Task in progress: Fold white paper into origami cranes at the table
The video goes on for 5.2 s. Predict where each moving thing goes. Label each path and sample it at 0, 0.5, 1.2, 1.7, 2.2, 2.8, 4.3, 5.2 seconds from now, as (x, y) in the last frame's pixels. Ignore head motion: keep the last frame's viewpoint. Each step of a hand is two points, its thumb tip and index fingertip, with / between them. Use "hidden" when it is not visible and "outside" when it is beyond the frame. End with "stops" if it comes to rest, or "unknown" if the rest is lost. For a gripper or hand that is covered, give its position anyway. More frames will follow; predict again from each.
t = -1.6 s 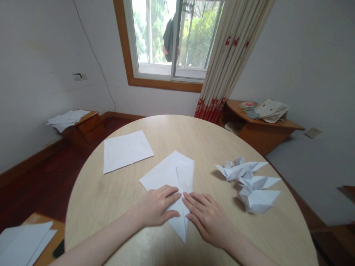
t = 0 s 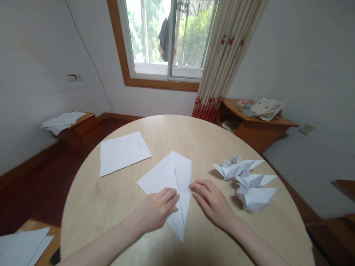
left hand: (176, 208)/(180, 200) (176, 209)/(176, 201) (174, 207)/(176, 202) (172, 208)/(177, 203) (179, 236)/(173, 214) (180, 235)/(178, 205) (179, 232)/(180, 198) (168, 210)/(180, 200)
right hand: (197, 192)/(190, 188) (205, 191)/(187, 191) (191, 190)/(194, 196) (194, 184)/(189, 189) (187, 190)/(182, 192) (184, 194)/(181, 193) (181, 190)/(175, 190) (191, 196)/(198, 202)

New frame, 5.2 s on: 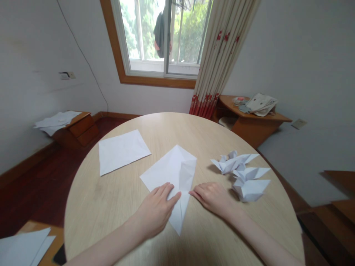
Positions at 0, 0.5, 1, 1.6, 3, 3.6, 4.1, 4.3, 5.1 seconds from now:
creased white paper sheet: (172, 182) (172, 183) (172, 183) (171, 183) (164, 185) stops
right hand: (190, 191)/(198, 196) (188, 194)/(196, 200) (188, 203)/(196, 211) (191, 210)/(191, 215) (195, 235)/(184, 211) (200, 233)/(184, 213) (205, 235)/(185, 215) (205, 235)/(185, 215) (197, 242)/(186, 218)

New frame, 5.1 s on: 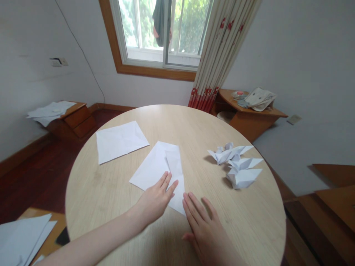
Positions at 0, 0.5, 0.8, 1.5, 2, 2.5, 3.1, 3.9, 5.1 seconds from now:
left hand: (171, 193)/(176, 182) (171, 193)/(177, 181) (171, 193)/(177, 181) (172, 193)/(177, 181) (171, 193)/(177, 181) (172, 193)/(178, 181) (171, 193)/(178, 181) (170, 191)/(177, 184) (178, 200)/(180, 190)
right hand: (192, 224)/(182, 203) (190, 221)/(180, 209) (187, 194)/(178, 183) (188, 194)/(179, 182) (185, 198)/(179, 185) (182, 213)/(180, 196) (182, 217)/(176, 197) (191, 173)/(171, 164) (192, 175)/(185, 178)

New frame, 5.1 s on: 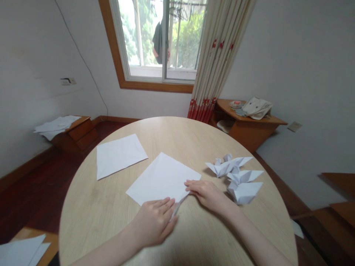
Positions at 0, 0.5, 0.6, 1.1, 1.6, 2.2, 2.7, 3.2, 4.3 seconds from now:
creased white paper sheet: (163, 186) (159, 202) (157, 210) (156, 213) (156, 208) (155, 217) stops
left hand: (176, 218)/(179, 206) (172, 217)/(161, 222) (170, 221)/(160, 220) (188, 206)/(172, 217) (179, 208)/(175, 203) (177, 204)/(173, 210) (177, 211)/(172, 214) (175, 207)/(171, 212) (173, 207)/(176, 206)
right hand: (191, 190)/(184, 192) (186, 185)/(185, 191) (185, 187)/(185, 194) (182, 196)/(181, 203) (183, 192)/(185, 198) (185, 192)/(189, 196) (185, 192)/(190, 195) (184, 193)/(189, 195) (184, 193)/(188, 191)

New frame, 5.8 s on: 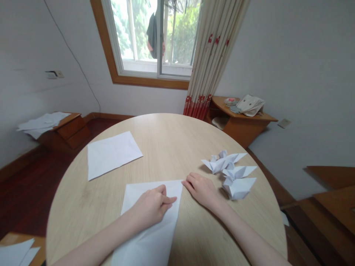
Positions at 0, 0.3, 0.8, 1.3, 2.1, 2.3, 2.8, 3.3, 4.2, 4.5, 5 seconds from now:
creased white paper sheet: (149, 221) (149, 221) (148, 222) (148, 223) (148, 223) (148, 223) (154, 219) (156, 215) (161, 201) (162, 197) (161, 186)
left hand: (171, 201)/(177, 202) (171, 201)/(177, 203) (171, 202)/(176, 202) (171, 202)/(176, 202) (171, 202)/(175, 204) (171, 202)/(176, 203) (165, 197)/(167, 196) (174, 206)/(166, 198) (154, 206)/(160, 187) (154, 194)/(159, 185) (149, 185)/(159, 187)
right hand: (184, 181)/(188, 187) (183, 185)/(187, 191) (181, 198)/(187, 205) (181, 210)/(190, 218) (183, 217)/(195, 220) (183, 216)/(195, 222) (182, 204)/(195, 211) (180, 189)/(173, 188) (200, 243)/(175, 189) (189, 203)/(172, 194) (183, 190)/(177, 188)

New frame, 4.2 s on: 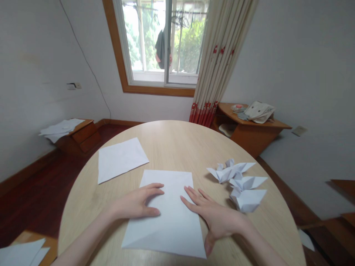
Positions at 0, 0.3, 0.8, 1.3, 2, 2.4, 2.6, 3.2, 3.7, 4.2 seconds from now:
creased white paper sheet: (166, 208) (167, 205) (166, 193) (169, 186) (172, 182) (172, 183) (172, 182) (173, 181) (173, 183) (174, 185)
left hand: (159, 213)/(165, 194) (159, 201)/(164, 192) (154, 191)/(164, 194) (136, 174)/(155, 176) (159, 185)/(149, 163) (166, 191)/(157, 172) (168, 193)/(158, 173) (167, 193)/(155, 171) (161, 182)/(157, 166) (160, 183)/(163, 172)
right hand: (206, 258)/(180, 197) (194, 213)/(177, 202) (188, 199)/(181, 196) (187, 187)/(189, 191) (188, 186)/(189, 174) (188, 185)/(191, 173) (187, 185)/(190, 173) (187, 186)/(189, 168) (186, 191)/(186, 175) (186, 192)/(187, 184)

